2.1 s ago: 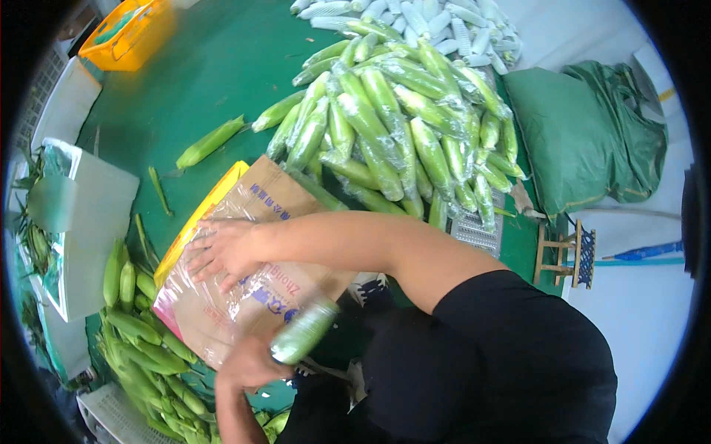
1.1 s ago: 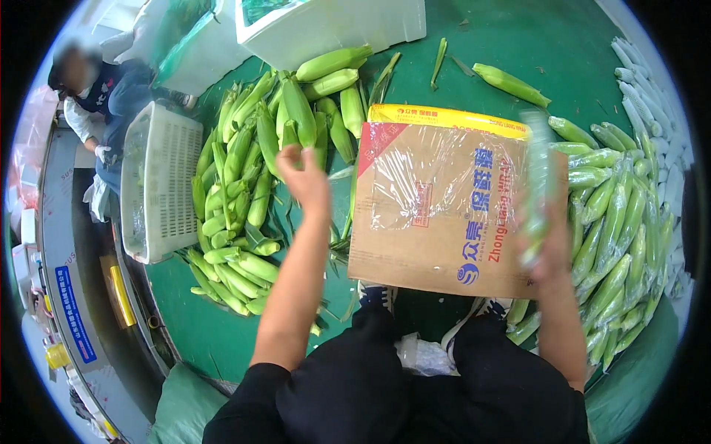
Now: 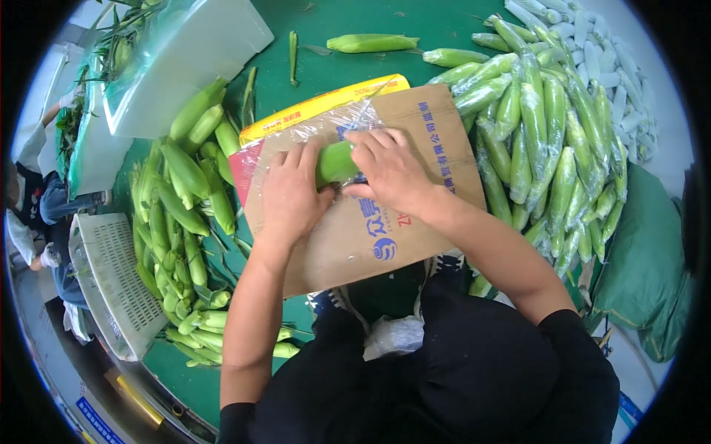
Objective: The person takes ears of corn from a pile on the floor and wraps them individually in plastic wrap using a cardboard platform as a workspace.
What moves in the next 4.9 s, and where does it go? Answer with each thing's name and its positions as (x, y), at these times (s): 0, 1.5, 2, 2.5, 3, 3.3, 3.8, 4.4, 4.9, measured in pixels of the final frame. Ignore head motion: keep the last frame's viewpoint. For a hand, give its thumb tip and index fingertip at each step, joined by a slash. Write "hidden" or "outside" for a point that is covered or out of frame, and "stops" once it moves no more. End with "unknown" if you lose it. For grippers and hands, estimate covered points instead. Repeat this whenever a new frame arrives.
ear of corn in green husk: (331, 164) (329, 104) (371, 238) (305, 257) (312, 260) (520, 76) hidden hidden hidden
ear of corn in green husk: (184, 169) (184, 169) (184, 169) (184, 169) (184, 169) (184, 169) (159, 181) (338, 161) (314, 161)
left hand: (316, 190)/(320, 142) (321, 132)/(307, 100) (342, 266)/(353, 220) (348, 304)/(335, 240) (239, 247)/(264, 260) (180, 181)/(179, 183) (183, 192)/(165, 195) (311, 194)/(309, 153) (268, 209)/(265, 197)
right hand: (354, 179)/(349, 148) (406, 88)/(411, 74) (314, 186)/(286, 171) (345, 304)/(309, 223) (343, 277)/(311, 221) (522, 70)/(512, 70) (465, 125)/(468, 121) (397, 146)/(383, 129) (348, 178)/(329, 138)

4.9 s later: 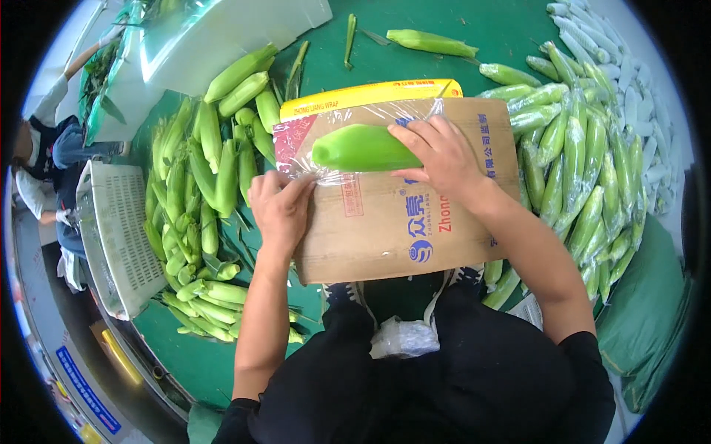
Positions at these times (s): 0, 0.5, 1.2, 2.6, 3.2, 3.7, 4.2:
ear of corn in green husk: (369, 148) (391, 180) (366, 150) (358, 233) (372, 235) (612, 92) hidden
ear of corn in green husk: (247, 169) (247, 169) (247, 169) (247, 169) (247, 169) (247, 169) (213, 166)
left hand: (308, 187)/(308, 174) (404, 185)/(397, 143) (403, 200)/(378, 152) (400, 298)/(381, 208) (260, 238)/(289, 222) (248, 184)/(234, 183) (234, 179)/(213, 175)
right hand: (399, 172)/(392, 128) (402, 205)/(396, 159) (389, 176)/(394, 135) (389, 292)/(364, 211) (381, 264)/(360, 206) (609, 105)/(624, 92) (475, 153)/(485, 160)

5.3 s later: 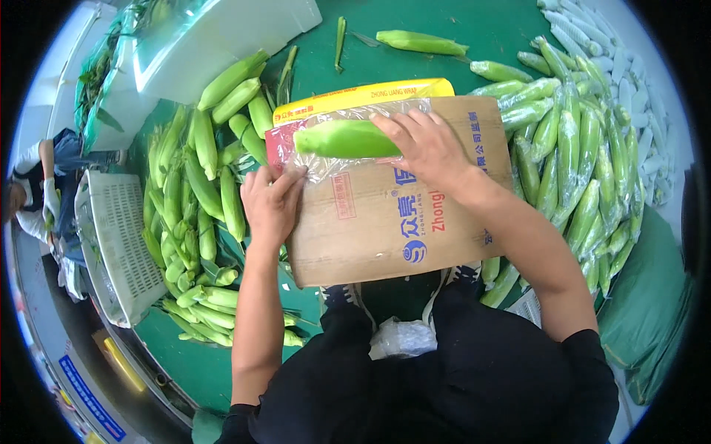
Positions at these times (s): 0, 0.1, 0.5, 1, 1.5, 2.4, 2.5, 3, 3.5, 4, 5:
ear of corn in green husk: (352, 139) (362, 129) (372, 206) (378, 86) (377, 85) (416, 206) (416, 246) (363, 216) (468, 233) (581, 74) hidden
ear of corn in green husk: (231, 203) (231, 203) (231, 203) (231, 203) (231, 203) (231, 203) (231, 203) (231, 203) (231, 203) (224, 185) (389, 150)
left hand: (298, 188)/(297, 166) (282, 178)/(284, 168) (416, 233)/(398, 191) (407, 117)/(382, 61) (363, 118)/(355, 81) (370, 228)/(381, 199) (375, 271)/(400, 227) (383, 283)/(374, 206) (401, 295)/(395, 274) (231, 194)/(215, 193) (369, 178)/(373, 131)
right hand: (385, 160)/(376, 117) (393, 162)/(382, 115) (400, 208)/(395, 168) (470, 91)/(471, 85) (472, 120)/(472, 114) (358, 148)/(336, 124) (356, 152)/(334, 129) (395, 280)/(366, 204) (442, 166)/(427, 178) (580, 86)/(571, 84) (450, 159)/(445, 154)

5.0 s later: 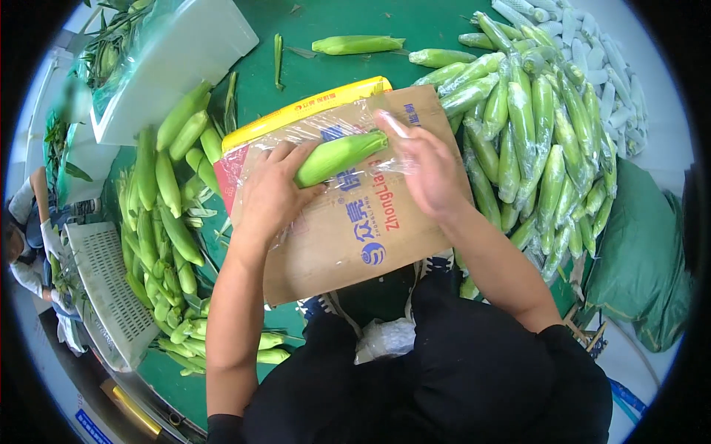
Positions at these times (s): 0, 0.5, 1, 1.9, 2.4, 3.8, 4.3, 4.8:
ear of corn in green husk: (337, 158) (311, 164) (332, 204) (344, 191) (378, 297) (308, 231) (548, 58) hidden
ear of corn in green husk: hidden hidden hidden hidden hidden hidden (242, 229) (192, 183)
left hand: (318, 188)/(315, 142) (275, 229)/(263, 207) (352, 207)/(327, 168) (329, 210)/(330, 166) (353, 328)/(363, 301) (229, 228)/(240, 214) (244, 255)/(226, 250) (229, 202)/(194, 187)
right hand: (393, 155)/(389, 152) (344, 176)/(332, 140) (349, 219)/(337, 174) (349, 217)/(343, 185) (310, 180)/(283, 147) (349, 267)/(316, 206) (539, 69)/(542, 59) (396, 157)/(419, 144)

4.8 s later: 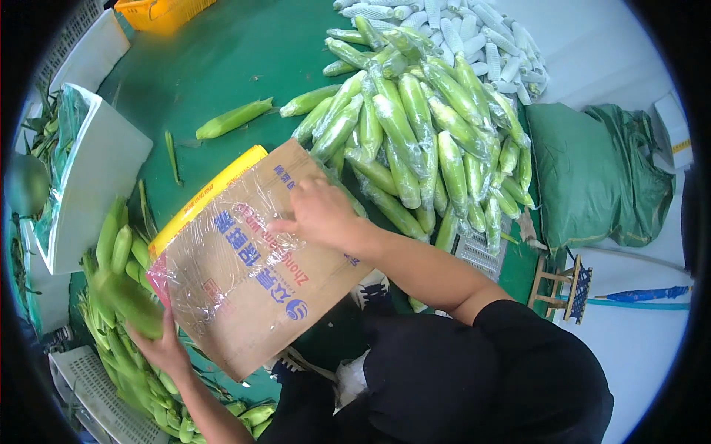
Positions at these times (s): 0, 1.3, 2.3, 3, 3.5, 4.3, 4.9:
ear of corn in green husk: (131, 303) (219, 270) (240, 276) (308, 365) (228, 356) hidden hidden
ear of corn in green husk: (233, 119) (233, 119) (233, 119) (233, 119) (233, 119) (233, 119) (200, 246)
left hand: (164, 310)/(135, 306) (170, 339)/(176, 333) (228, 297)/(220, 269) (297, 391)/(303, 357) (152, 371)/(179, 359) (246, 320)/(225, 298) (218, 303)/(195, 285)
right hand: (279, 222)/(298, 199) (257, 261)/(221, 236) (246, 280)/(237, 249) (239, 276)/(212, 252) (277, 362)/(244, 338) (243, 127)/(237, 105) (239, 237)/(220, 207)

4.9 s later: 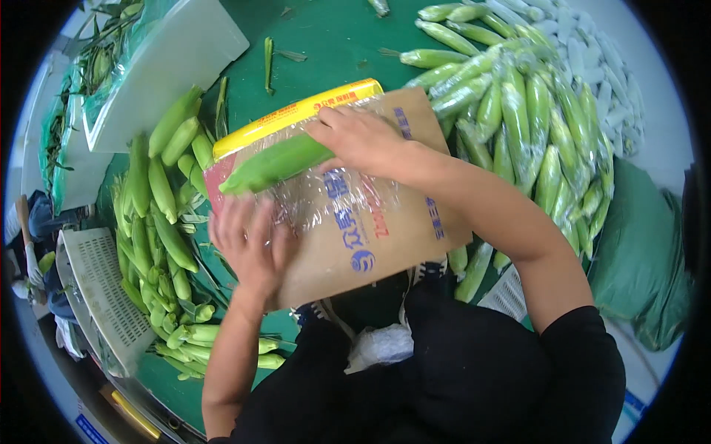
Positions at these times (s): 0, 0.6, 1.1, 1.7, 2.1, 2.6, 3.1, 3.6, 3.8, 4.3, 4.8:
ear of corn in green husk: (283, 160) (313, 162) (277, 174) (296, 171) (324, 179) (293, 157) (362, 226) (361, 286) (352, 297) (360, 336) (286, 333)
left hand: (285, 227)/(268, 200) (283, 197)/(279, 155) (250, 243)/(232, 214) (218, 239)/(223, 233) (314, 175)/(285, 158) (335, 213)/(310, 147) (333, 257)/(334, 229) (341, 320)/(346, 279) (330, 324)/(331, 286) (333, 365)/(353, 328) (323, 393)/(332, 340)
right hand: (330, 165)/(320, 127) (427, 143)/(420, 148) (319, 183)/(292, 147) (334, 187)/(315, 145) (327, 144)/(331, 106) (328, 176)/(306, 131) (314, 186)/(284, 162) (301, 234)/(268, 199) (298, 233)/(266, 196) (297, 235)/(261, 201) (323, 308)/(297, 335)

